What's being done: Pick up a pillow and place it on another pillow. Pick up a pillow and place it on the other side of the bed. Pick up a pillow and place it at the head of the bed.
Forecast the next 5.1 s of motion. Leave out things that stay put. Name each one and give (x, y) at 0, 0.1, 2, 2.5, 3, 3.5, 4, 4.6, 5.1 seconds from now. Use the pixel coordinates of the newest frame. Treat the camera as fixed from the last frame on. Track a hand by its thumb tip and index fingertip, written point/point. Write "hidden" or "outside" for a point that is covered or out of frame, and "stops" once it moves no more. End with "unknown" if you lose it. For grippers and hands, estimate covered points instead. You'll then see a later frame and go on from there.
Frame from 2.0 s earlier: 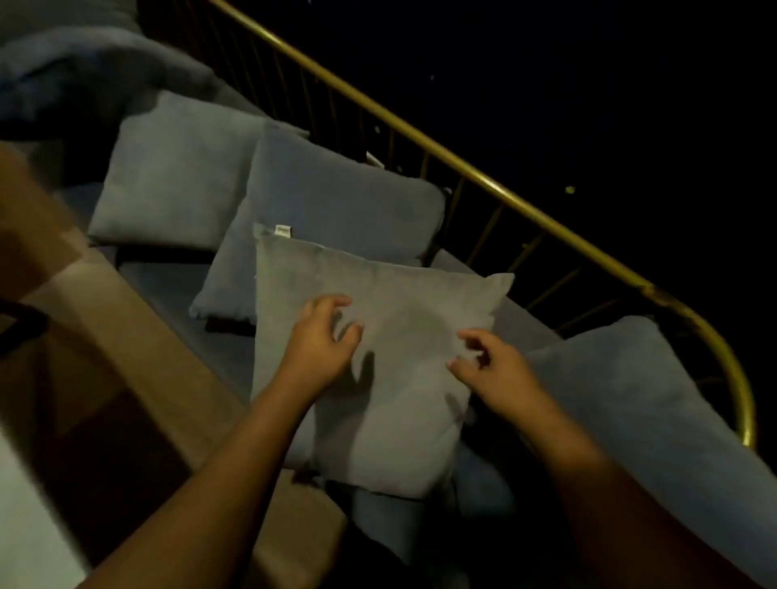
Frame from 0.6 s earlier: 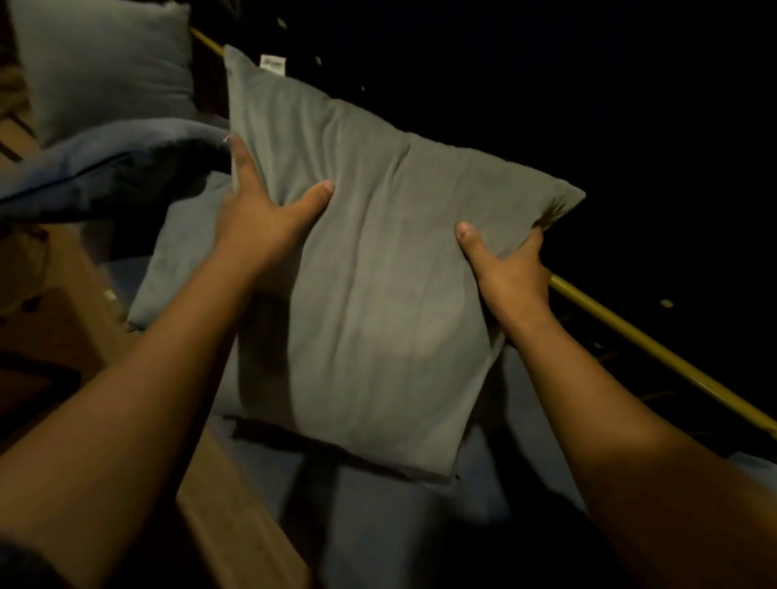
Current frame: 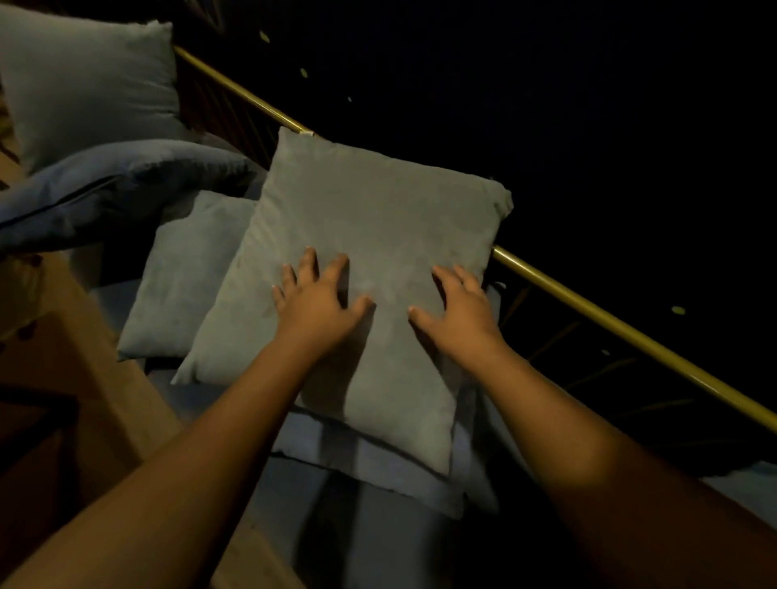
blue pillow: (747, 492) (747, 492) outside outside outside outside outside outside outside
left hand: (370, 292)/(341, 249) (394, 322)/(370, 279) outside outside/(525, 568) (551, 561)/(506, 516) (535, 581)/(498, 510) outside/(535, 557) outside/(538, 559) (344, 306)/(348, 281)
right hand: (408, 305)/(435, 262) (444, 340)/(466, 302) outside outside outside outside outside outside (417, 344)/(443, 325)

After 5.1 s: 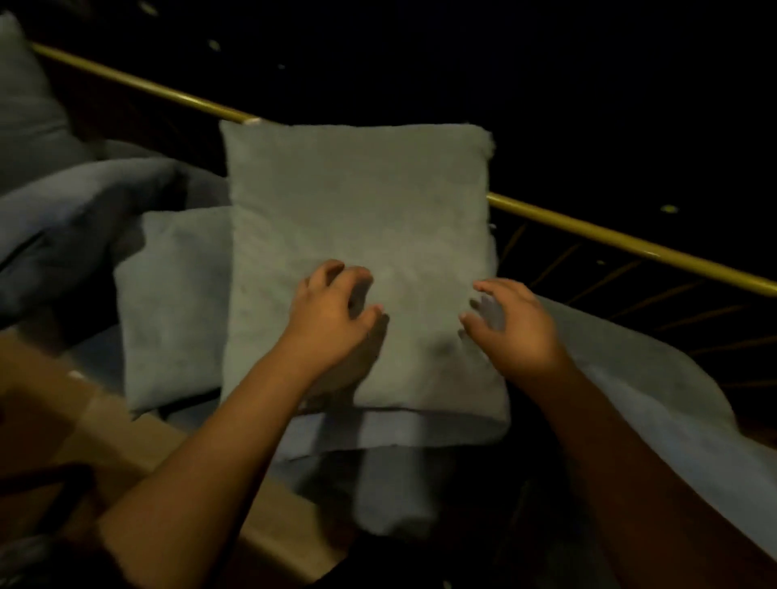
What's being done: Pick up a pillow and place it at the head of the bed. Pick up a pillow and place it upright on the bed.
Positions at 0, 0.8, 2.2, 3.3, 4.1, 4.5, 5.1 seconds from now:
light grey pillow: (362, 267) (374, 268) (685, 287) (535, 352) stops
light grey pillow: (176, 304) (176, 304) (176, 304) (176, 304) (176, 304) (176, 304) (221, 296)
left hand: (382, 305)/(367, 276) (267, 248)/(249, 240) (729, 367)/(655, 302) (549, 344)/(534, 314) (204, 304)/(221, 303) (145, 308)/(132, 297) (159, 300)/(137, 307)
right hand: (460, 318)/(473, 290) (405, 244)/(469, 197) outside (627, 343)/(631, 321) (277, 322)/(293, 318) (202, 283)/(221, 269) (241, 278)/(268, 251)

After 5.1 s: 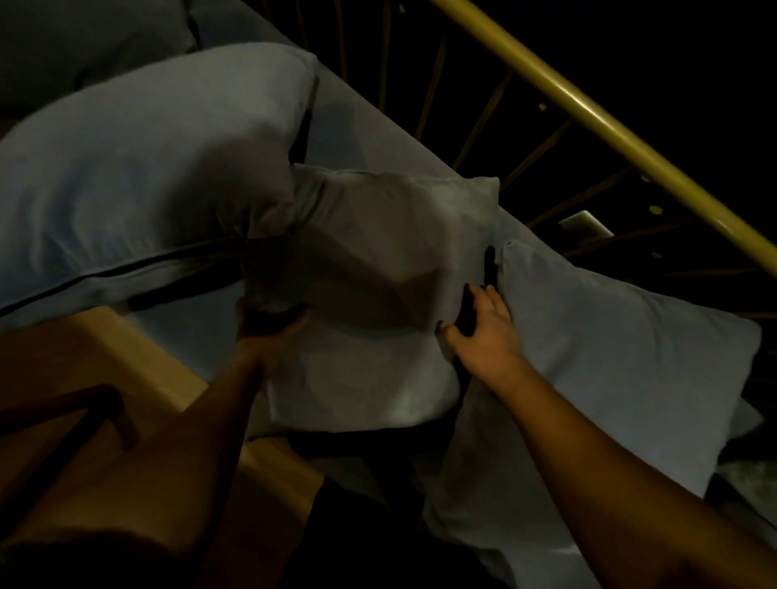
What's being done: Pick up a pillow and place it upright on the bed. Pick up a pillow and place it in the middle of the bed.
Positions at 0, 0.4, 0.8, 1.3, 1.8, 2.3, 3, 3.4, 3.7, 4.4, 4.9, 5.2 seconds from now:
blue pillow: (601, 401) (601, 401) (601, 401) (601, 401) (601, 401) (601, 401) (601, 401) (601, 401) (601, 401) (601, 401) (574, 405) (581, 401)
light grey pillow: (370, 304) (378, 309) (441, 290) (458, 296) (510, 294) (449, 196) (323, 86) (183, 129) (205, 142) stops
left hand: (308, 309)/(261, 298) (360, 340)/(298, 306) (457, 377)/(416, 266) (408, 334)/(411, 310) (468, 428)/(532, 422) (402, 345)/(336, 215) (238, 124)/outside outside (119, 143)/(61, 83) (509, 335)/(501, 297) (559, 376)/(492, 311) (552, 367)/(495, 302)
right hand: (441, 318)/(472, 278) (419, 347)/(455, 293) (451, 216)/(527, 122) (481, 160)/(623, 43) (696, 142)/outside (569, 181)/(635, 57) (183, 1)/outside (247, 113)/(296, 57) (189, 141)/(224, 69) (609, 390)/(631, 371) (669, 433)/(722, 419) (673, 434)/(737, 412)

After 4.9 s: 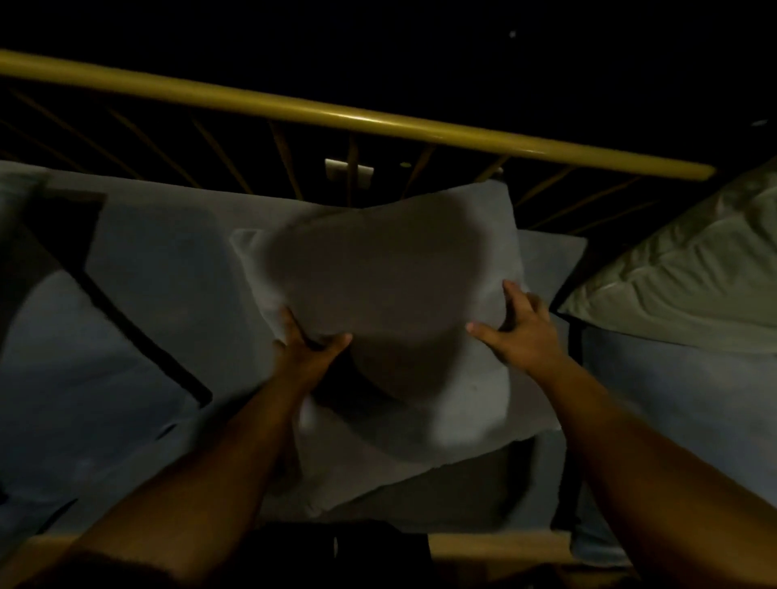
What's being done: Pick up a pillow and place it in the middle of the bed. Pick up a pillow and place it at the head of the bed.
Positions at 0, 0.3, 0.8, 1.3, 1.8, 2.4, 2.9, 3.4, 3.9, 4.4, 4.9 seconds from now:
blue pillow: (401, 340) (404, 334) (300, 404) (257, 420) (280, 402) stops
light grey pillow: (15, 206) (15, 206) (15, 206) (15, 206) (15, 206) (15, 206) outside outside (87, 95) (323, 102) (325, 149)
left hand: (354, 331)/(279, 306) (340, 329)/(271, 299) (223, 377)/(147, 320) (212, 418)/(191, 353) (70, 399)/(73, 340) outside outside outside outside (142, 226)/(65, 115) (102, 90)/outside
right hand: (463, 323)/(510, 279) (464, 322)/(517, 266) (346, 455)/(427, 370) (272, 466)/(338, 394) (183, 420)/(215, 361) outside outside outside outside (309, 198)/(459, 102) (198, 58)/outside

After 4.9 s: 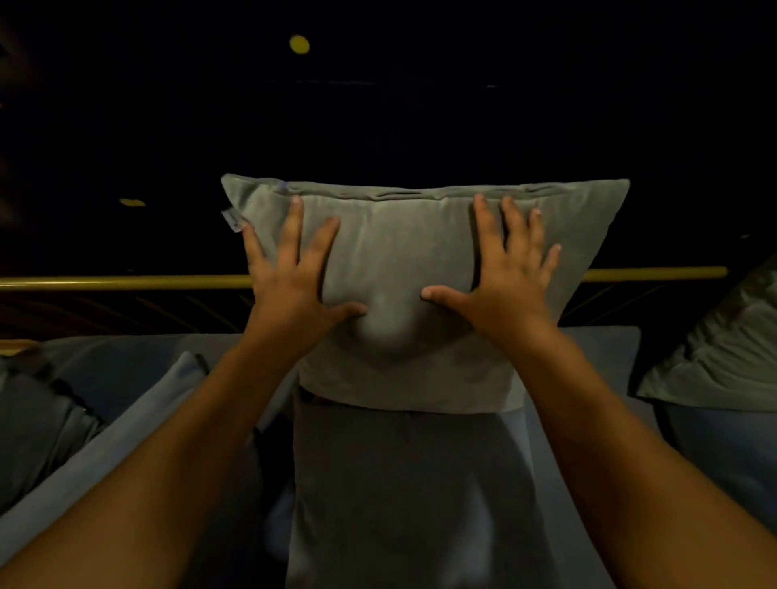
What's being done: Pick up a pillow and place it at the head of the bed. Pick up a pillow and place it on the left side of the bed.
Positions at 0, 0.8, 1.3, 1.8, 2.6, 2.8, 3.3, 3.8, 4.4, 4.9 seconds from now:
light grey pillow: (415, 291) (444, 303) stops
light grey pillow: (36, 431) (36, 431) (36, 431) outside outside outside (199, 422) (414, 437) (474, 422) (474, 422)
left hand: (362, 302)/(321, 208) (177, 532)/(160, 500) outside outside outside outside outside (331, 588)/(260, 463) (18, 579)/(22, 547) outside
right hand: (426, 284)/(483, 193) (214, 499)/(240, 432) (92, 511)/(124, 460) outside outside outside outside/(233, 431) outside/(504, 498) outside/(121, 528) (126, 481)/(157, 430)

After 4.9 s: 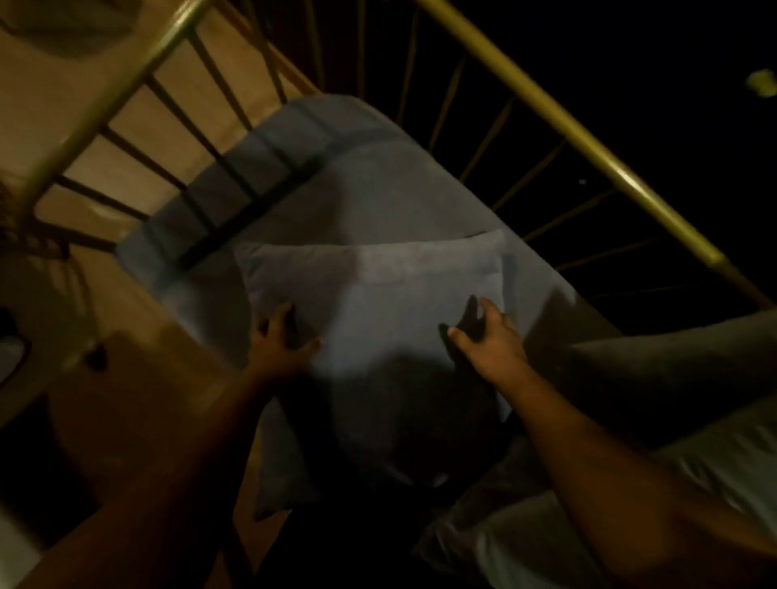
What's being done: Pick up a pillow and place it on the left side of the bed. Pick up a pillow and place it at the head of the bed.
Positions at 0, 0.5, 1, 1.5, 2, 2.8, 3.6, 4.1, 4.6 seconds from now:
blue pillow: (379, 364) (379, 352) (340, 328) (248, 271) (278, 258) stops
light grey pillow: (643, 510) (643, 510) (643, 510) (643, 510) (643, 510) (643, 510) (608, 452) (525, 290) (460, 93)
left hand: (325, 339)/(288, 307) (303, 322)/(262, 309) (241, 314)/(201, 298) (116, 278)/(96, 291) (185, 285)/(142, 274) outside outside (640, 300)/(567, 68) outside
right hand: (449, 328)/(479, 300) (442, 310)/(488, 279) (383, 285)/(440, 229) (223, 188)/(256, 124) (254, 233)/(261, 206) outside outside (774, 554)/outside (490, 108)/(675, 75)

